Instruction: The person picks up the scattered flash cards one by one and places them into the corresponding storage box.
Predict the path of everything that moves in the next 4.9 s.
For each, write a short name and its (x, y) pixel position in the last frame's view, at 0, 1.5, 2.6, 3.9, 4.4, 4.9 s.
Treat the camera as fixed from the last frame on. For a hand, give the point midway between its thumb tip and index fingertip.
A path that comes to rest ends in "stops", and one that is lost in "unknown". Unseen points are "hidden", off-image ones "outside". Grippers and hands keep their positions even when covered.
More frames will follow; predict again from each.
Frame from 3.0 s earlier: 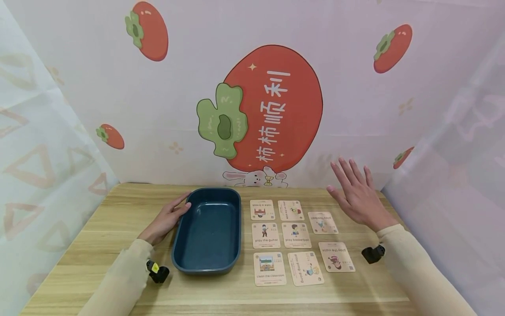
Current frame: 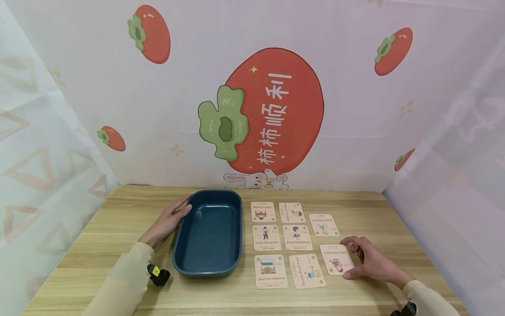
play the violin flash card: (338, 260) (340, 260) (343, 250) (323, 214) (308, 210) (292, 206)
right hand: (344, 260) (349, 252) (356, 241) (340, 210) (323, 206) (306, 203)

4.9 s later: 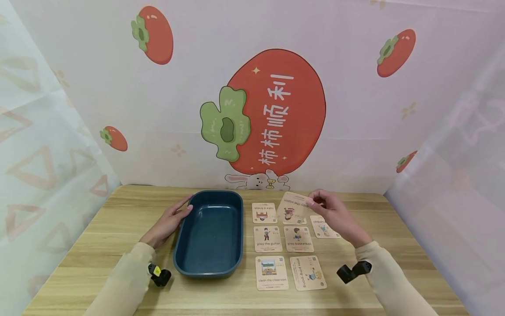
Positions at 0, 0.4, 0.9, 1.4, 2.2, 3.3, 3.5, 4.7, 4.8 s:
play the violin flash card: (293, 207) (279, 205) (263, 207) (249, 209) (234, 213) (227, 229) (227, 229) (216, 239) (216, 239)
right hand: (307, 204) (295, 201) (278, 201) (264, 202) (249, 206) (241, 221) (240, 223) (248, 223) (251, 222)

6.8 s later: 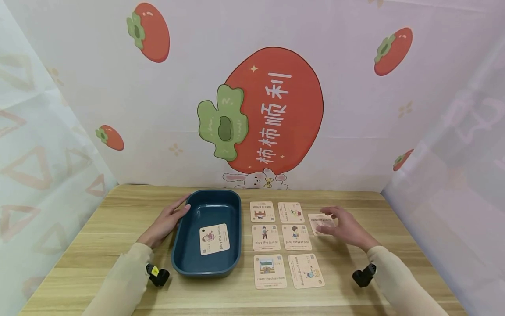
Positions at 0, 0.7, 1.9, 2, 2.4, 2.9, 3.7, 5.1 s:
play football / play tennis flash card: (323, 225) (323, 225) (323, 225) (323, 225) (323, 224) (327, 226) (329, 225) (326, 209)
right hand: (319, 220) (325, 224) (327, 226) (327, 226) (329, 223) (337, 221) (343, 222) (344, 208)

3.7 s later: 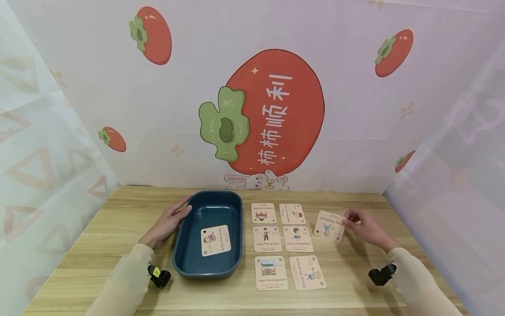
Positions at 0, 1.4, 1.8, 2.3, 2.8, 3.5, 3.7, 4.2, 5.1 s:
play football / play tennis flash card: (330, 226) (327, 211) (324, 206) (320, 205) (310, 206) (294, 208) (289, 209) (277, 209) (254, 210)
right hand: (345, 223) (345, 209) (342, 206) (339, 204) (329, 204) (312, 205) (307, 206) (295, 207) (271, 209)

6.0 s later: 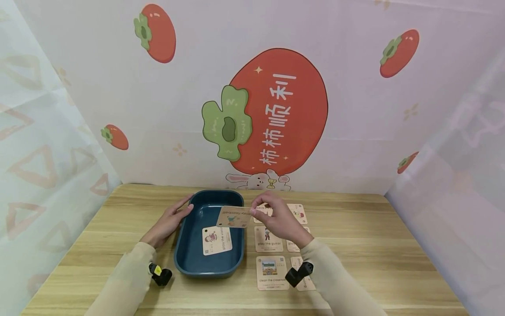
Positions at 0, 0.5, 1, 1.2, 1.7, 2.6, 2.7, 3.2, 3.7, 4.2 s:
play football / play tennis flash card: (234, 217) (229, 222) (227, 225) (228, 227) (227, 231) (215, 257) stops
right hand: (250, 213) (243, 217) (242, 221) (242, 223) (241, 228) (241, 231) (242, 232) (255, 231) (274, 229) (290, 230)

